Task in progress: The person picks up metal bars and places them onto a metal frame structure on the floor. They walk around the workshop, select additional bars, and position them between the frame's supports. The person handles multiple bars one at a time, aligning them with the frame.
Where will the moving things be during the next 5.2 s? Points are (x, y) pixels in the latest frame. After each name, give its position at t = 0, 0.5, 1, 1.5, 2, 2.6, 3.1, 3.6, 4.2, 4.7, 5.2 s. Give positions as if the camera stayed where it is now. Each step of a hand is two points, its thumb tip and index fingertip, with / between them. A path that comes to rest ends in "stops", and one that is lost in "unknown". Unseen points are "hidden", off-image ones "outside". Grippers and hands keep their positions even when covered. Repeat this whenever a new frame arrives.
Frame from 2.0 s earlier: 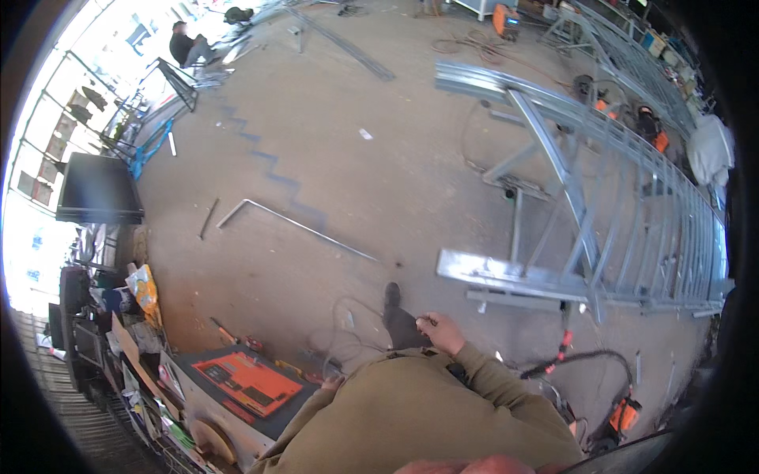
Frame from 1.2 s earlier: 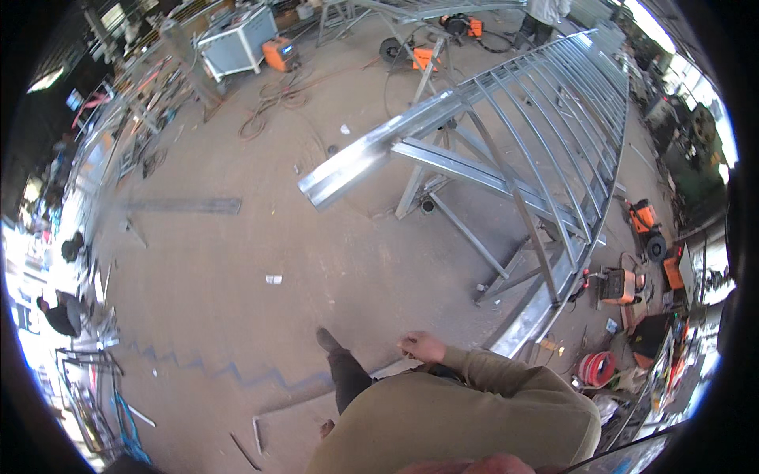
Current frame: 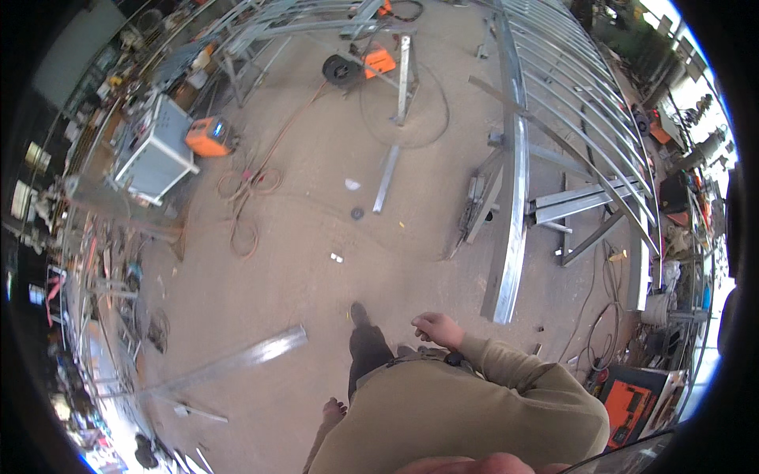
long ladder-like steel railing panel: (569, 89) (569, 89) (569, 89) (569, 89) (553, 50) (554, 53) (554, 47) stops
left hand: (331, 393)/(336, 395) (325, 206)/(328, 217) (421, 113)/(423, 127) (476, 99)/(478, 112) (479, 109)/(480, 111) (474, 110)/(476, 112) (475, 116)/(476, 118) stops
right hand: (414, 321)/(414, 328) (451, 219)/(443, 225) (516, 157)/(503, 164) (541, 167)/(527, 170) (565, 175)/(558, 180) (566, 173)/(558, 177) (568, 170)/(560, 180) (568, 177)/(560, 186) (569, 176)/(559, 180) (568, 176)/(559, 181) (568, 165)/(559, 171)

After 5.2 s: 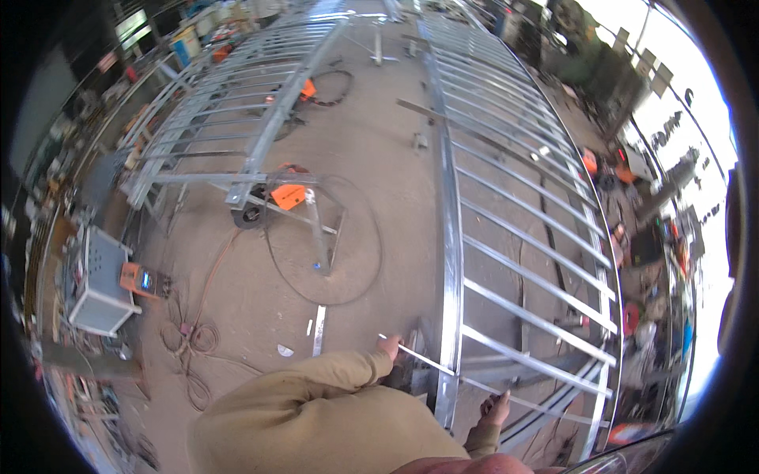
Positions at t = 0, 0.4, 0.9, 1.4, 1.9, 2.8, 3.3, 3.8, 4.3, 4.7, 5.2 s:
long ladder-like steel railing panel: (512, 168) (542, 231) (541, 221) (531, 210) (546, 247) (533, 246) (529, 217) (519, 209) (526, 244) (522, 216) (516, 184)
left hand: (400, 336)/(400, 340) (381, 329)/(380, 334) (381, 330)/(381, 334) (387, 331)/(390, 335) (377, 323)/(377, 330) (352, 319)/(348, 328) (338, 313)/(334, 319) (338, 312)/(339, 321) (343, 314)/(345, 326) (345, 318)/(347, 326) (338, 315)/(339, 319)
right hand: (509, 390)/(497, 395) (500, 389)/(490, 390) (499, 392)/(493, 392) (534, 405)/(524, 402) (534, 403)/(526, 403) (510, 409)/(505, 412) (497, 409)/(488, 412) (531, 425)/(520, 423) (523, 421)/(515, 417) (523, 416)/(516, 420) (519, 408)/(512, 411)

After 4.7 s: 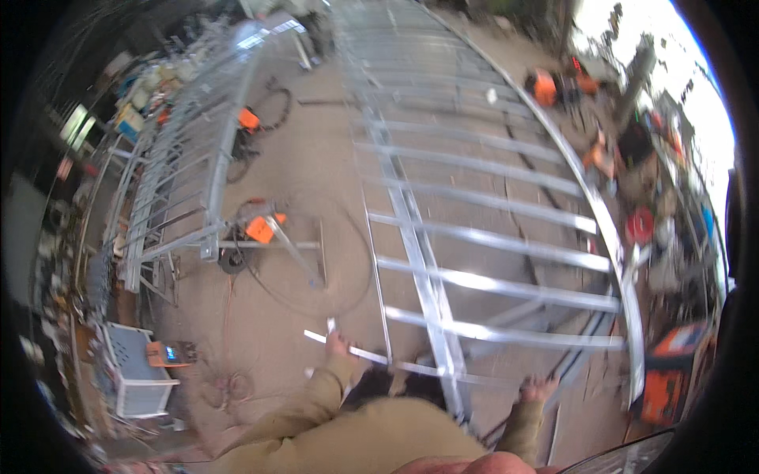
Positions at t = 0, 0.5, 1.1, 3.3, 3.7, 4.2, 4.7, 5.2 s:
long ladder-like steel railing panel: (468, 166) (451, 136) (455, 155) (430, 189) (423, 173) (415, 171) stops
left hand: (336, 328)/(340, 336) (331, 326)/(333, 330) (332, 328)/(336, 335) (291, 355)/(286, 361) (292, 355)/(288, 361) (283, 350)/(283, 361) stops
right hand: (555, 370)/(548, 376) (548, 363)/(541, 368) (555, 375)/(546, 378) (524, 404)/(517, 413) (554, 402)/(542, 405) (549, 407)/(543, 413) (543, 405)/(537, 411) (540, 408)/(534, 414)

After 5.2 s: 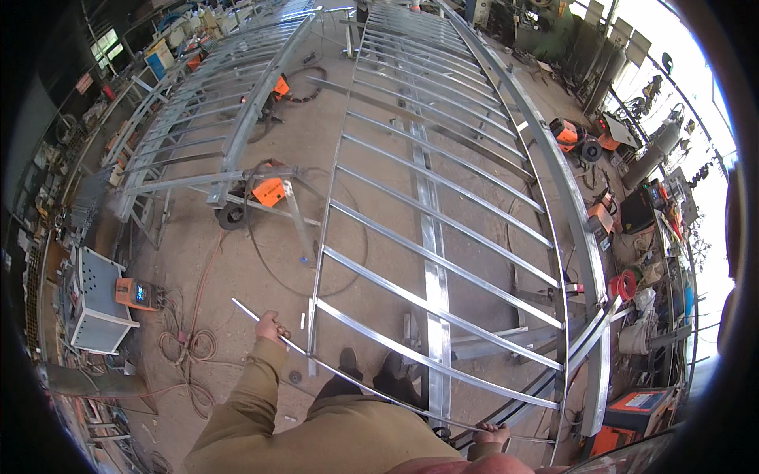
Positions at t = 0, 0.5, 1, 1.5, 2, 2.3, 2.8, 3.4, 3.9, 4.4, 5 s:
long ladder-like steel railing panel: (445, 175) (439, 166) (443, 163) (418, 132) (440, 170) (433, 188) (426, 195) (401, 134) (359, 133) (348, 115) (348, 91)
left hand: (274, 311)/(272, 319) (276, 313)/(274, 318) (276, 314)/(275, 321) (278, 313)/(278, 317) (271, 311)/(269, 320) (267, 308)/(266, 318) (255, 307)/(253, 315) (238, 259)/(238, 264) (204, 224)/(204, 228) (206, 205)/(208, 207) (222, 173)/(224, 178)
right hand: (504, 425)/(498, 428) (503, 424)/(498, 429) (509, 414)/(503, 420) (516, 378)/(509, 386) (512, 418)/(504, 425) (509, 432)/(501, 435) (508, 430)/(503, 435) (505, 375)/(497, 381) (448, 380)/(441, 387) (438, 357)/(430, 362) (445, 290)/(438, 291)

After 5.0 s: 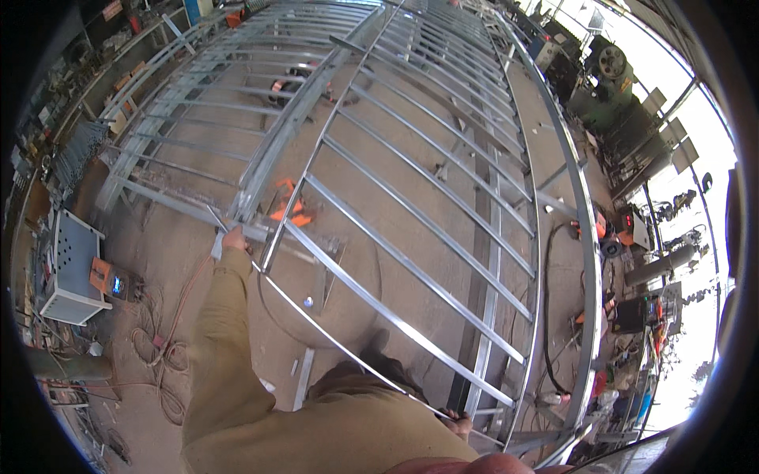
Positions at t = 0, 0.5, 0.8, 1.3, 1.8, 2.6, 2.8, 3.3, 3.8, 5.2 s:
long ladder-like steel railing panel: (439, 172) (440, 145) (435, 128) (410, 106) (406, 101) (385, 140) (377, 156) (353, 147) (264, 130) (186, 131)
left hand: (238, 223)/(240, 230) (256, 201)/(262, 206) (255, 185)/(264, 194) (256, 157)/(261, 168) (248, 166)/(255, 176) (236, 175)/(234, 179) (221, 181)/(221, 183) (203, 179)/(203, 182) (161, 186)/(162, 188) (120, 177)/(115, 179)
right hand: (465, 413)/(460, 417) (474, 380)/(468, 384) (473, 363)/(468, 367) (466, 329)/(461, 333) (464, 327)/(460, 331) (457, 311)/(455, 316) (450, 309)/(448, 313) (428, 296)/(425, 299) (338, 317)/(325, 311) (179, 301)/(171, 300)

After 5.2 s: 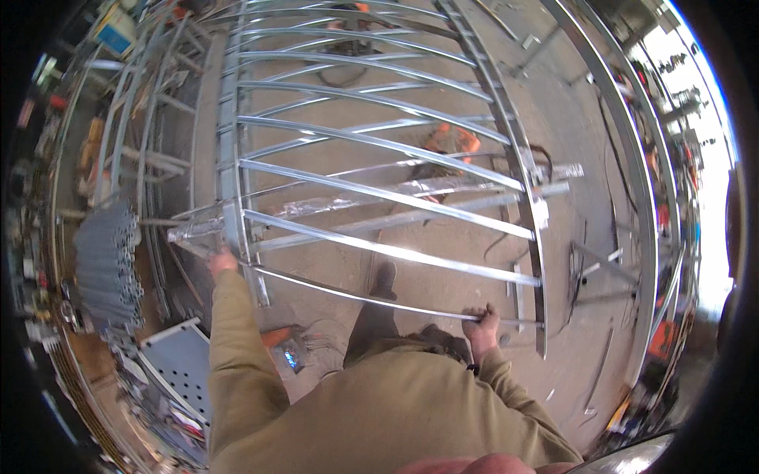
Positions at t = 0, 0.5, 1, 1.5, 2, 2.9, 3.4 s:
long ladder-like steel railing panel: (374, 107) (435, 126) (435, 126) (435, 126) hidden hidden hidden
left hand: (224, 244)/(210, 253) (335, 254)/(315, 239) (473, 389)/(476, 378) (533, 414)/(534, 408) (594, 436)/(592, 434) (563, 461)/(562, 457) (555, 461)/(556, 455)
right hand: (489, 305)/(487, 311) (462, 358)/(457, 357) (437, 417)/(429, 417) (433, 417)/(429, 413) (476, 424)/(471, 421) (505, 455)/(503, 452) outside

